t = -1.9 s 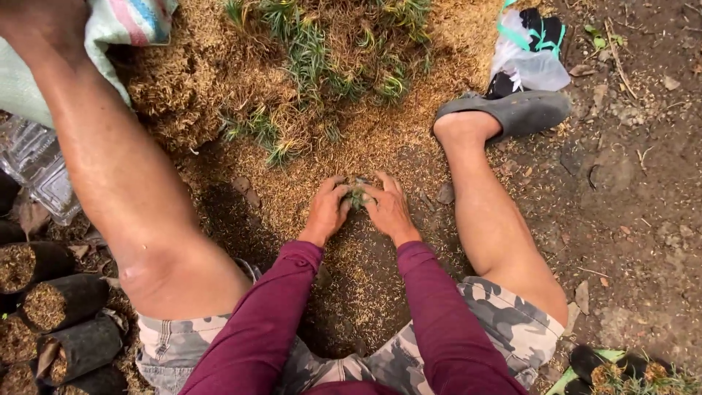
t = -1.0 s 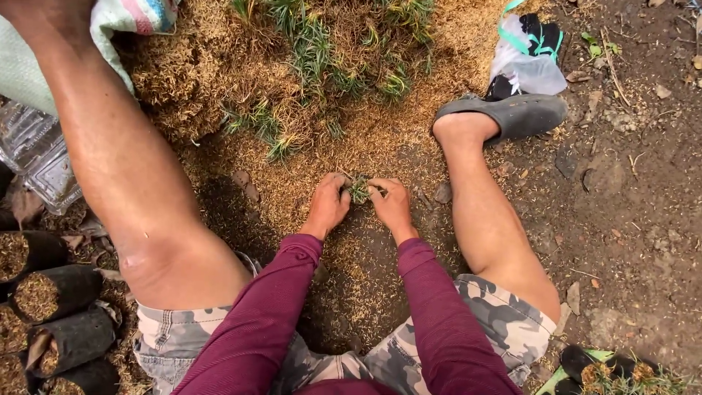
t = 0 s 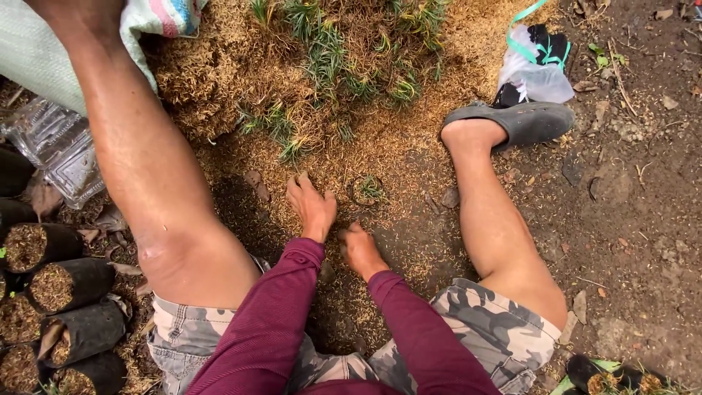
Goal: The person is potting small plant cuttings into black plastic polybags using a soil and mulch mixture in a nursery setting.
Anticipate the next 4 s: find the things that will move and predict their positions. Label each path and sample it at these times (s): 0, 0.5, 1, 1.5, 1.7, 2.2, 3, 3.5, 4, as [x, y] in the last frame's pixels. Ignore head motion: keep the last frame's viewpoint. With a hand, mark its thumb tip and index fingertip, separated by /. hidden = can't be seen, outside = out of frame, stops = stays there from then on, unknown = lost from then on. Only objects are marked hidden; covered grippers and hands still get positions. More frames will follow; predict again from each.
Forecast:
left hand: [326, 195]/[305, 172] [330, 190]/[330, 181] [356, 198]/[354, 173] [365, 202]/[371, 197] [369, 204]/[369, 205] [354, 194]/[359, 177] [355, 196]/[349, 206] [350, 179]/[346, 189] [365, 163]/[371, 179]
right hand: [344, 245]/[342, 237] [369, 202]/[371, 191] [329, 225]/[335, 210] [394, 195]/[398, 184] [384, 188]/[381, 173] [386, 189]/[372, 179] [384, 194]/[389, 203] [382, 209]/[389, 172] [372, 217]/[387, 168]

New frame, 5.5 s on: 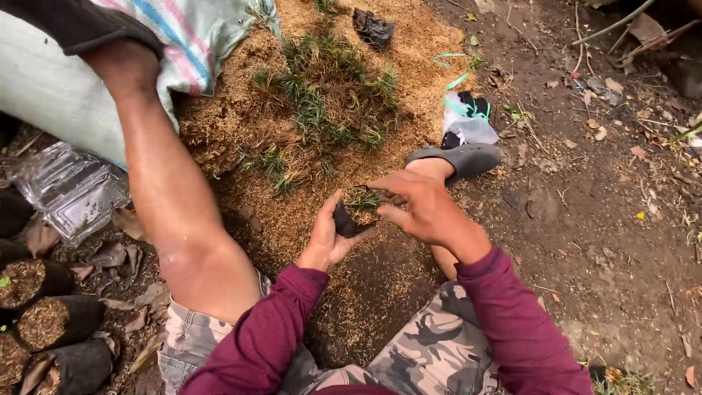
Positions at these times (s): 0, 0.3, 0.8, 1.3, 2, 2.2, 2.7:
left hand: [338, 186]/[352, 196] [342, 191]/[362, 204] [336, 189]/[360, 202] [331, 202]/[344, 190] [325, 200]/[344, 191] [332, 203]/[351, 196] [327, 201]/[343, 200]
right hand: [384, 210]/[369, 186] [376, 226]/[356, 218] [384, 217]/[368, 203] [360, 216]/[365, 199] [387, 202]/[389, 197] [371, 207]/[372, 201] [377, 221]/[368, 183]

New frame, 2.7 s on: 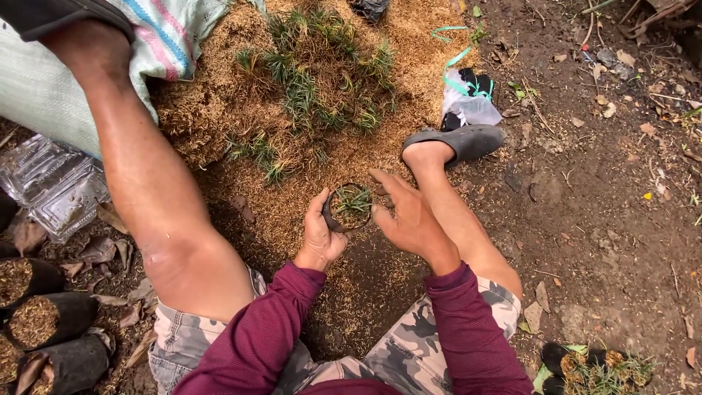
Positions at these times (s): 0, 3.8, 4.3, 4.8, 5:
right hand: [378, 212]/[368, 172] [404, 224]/[388, 194] [419, 259]/[401, 228] [417, 262]/[400, 236] [417, 261]/[402, 236]

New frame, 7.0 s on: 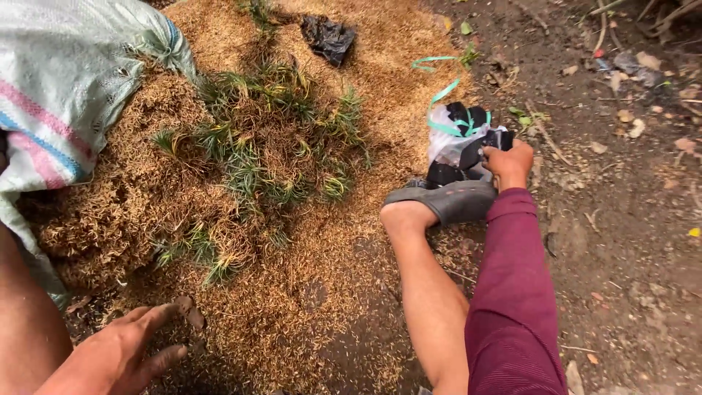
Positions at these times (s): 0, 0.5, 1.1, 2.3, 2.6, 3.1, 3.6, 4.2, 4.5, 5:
empty black polybag: [490, 144] [480, 212] [495, 268] [324, 347] [294, 356] [302, 386] [305, 363] [315, 362] [294, 339] [293, 331]
left hand: [178, 353]/[171, 307] [212, 340]/[204, 299] [227, 338]/[218, 314] [292, 347]/[303, 339] [287, 339]/[288, 353] [305, 345]/[293, 371] [280, 352]/[275, 348] [283, 359]/[300, 362] [284, 363]/[303, 335] [282, 356]/[295, 336]
right hand: [489, 150]/[495, 147] [506, 213]/[510, 209] [508, 267]/[513, 262] [364, 328]/[360, 328] [341, 338]/[340, 325] [309, 357]/[319, 372] [336, 350]/[337, 353] [343, 356]/[337, 356] [348, 336]/[361, 339] [334, 349]/[333, 319]

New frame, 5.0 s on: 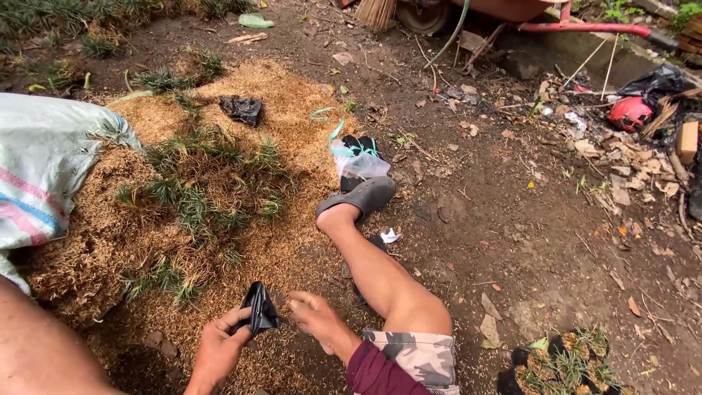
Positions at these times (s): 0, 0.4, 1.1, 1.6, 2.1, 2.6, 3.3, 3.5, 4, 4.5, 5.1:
empty black polybag: [259, 308] [269, 308] [277, 317] [185, 281] [173, 282] [179, 286] [197, 297] [195, 294] [205, 299] [209, 297] [213, 298]
dry brown leaf: hidden hidden hidden hidden hidden hidden [247, 304] [255, 299] [288, 274] [280, 235] [280, 235]
left hand: [253, 331]/[261, 313] [247, 332]/[259, 307] [264, 334]/[277, 309] [185, 300]/[178, 282] [169, 301]/[156, 287] [174, 305]/[164, 292] [185, 310]/[190, 297] [186, 308]/[191, 293] [198, 312]/[203, 296] [203, 311]/[208, 298] [206, 313]/[211, 297]
right hand: [293, 307]/[290, 294] [291, 310]/[288, 305] [291, 320]/[283, 302] [293, 302]/[307, 282] [228, 353]/[230, 307] outside/[240, 393] [229, 383]/[213, 375] [248, 330]/[238, 330] [297, 283]/[296, 276] [268, 323]/[272, 305] [279, 369]/[279, 366]

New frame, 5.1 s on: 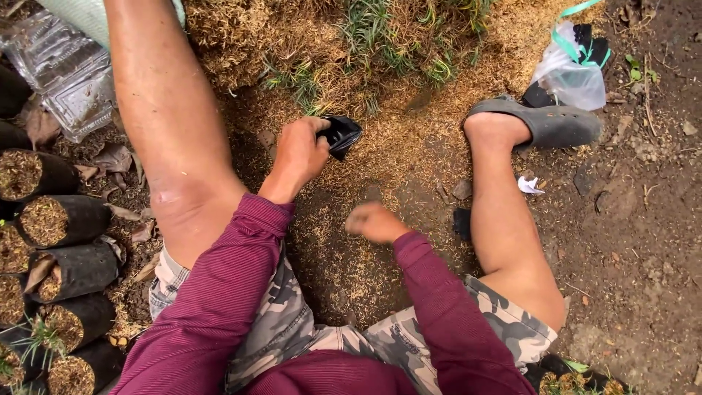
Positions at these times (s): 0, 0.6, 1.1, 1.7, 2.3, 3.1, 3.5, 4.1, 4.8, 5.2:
empty black polybag: [341, 135] [323, 122] [311, 95] [341, 142] [360, 204] [360, 204] [360, 204] [360, 204] [360, 204] hidden
green plant cutting with roots: hidden [368, 100] [366, 91] [443, 101] [413, 172] [389, 137] [355, 148] [367, 154] [349, 119] [396, 141]
small green plant tuft: hidden hidden hidden hidden hidden [420, 165] [352, 188] [362, 173] [416, 178] hidden
left hand: [323, 142]/[333, 128] [310, 131]/[318, 112] [297, 118]/[304, 96] [329, 153]/[332, 144] [395, 185]/[405, 167] [388, 162]/[382, 151] [353, 150]/[353, 146] [357, 129]/[355, 149] [346, 110]/[356, 112] [383, 167]/[376, 121]
right hand: [350, 227]/[349, 222] [319, 213]/[315, 195] [370, 108]/[378, 105] [460, 97]/[458, 105] [439, 170]/[424, 166] [399, 181]/[410, 159] [356, 185]/[350, 196] [362, 175]/[351, 199] [406, 181]/[412, 173] [398, 173]/[403, 157]

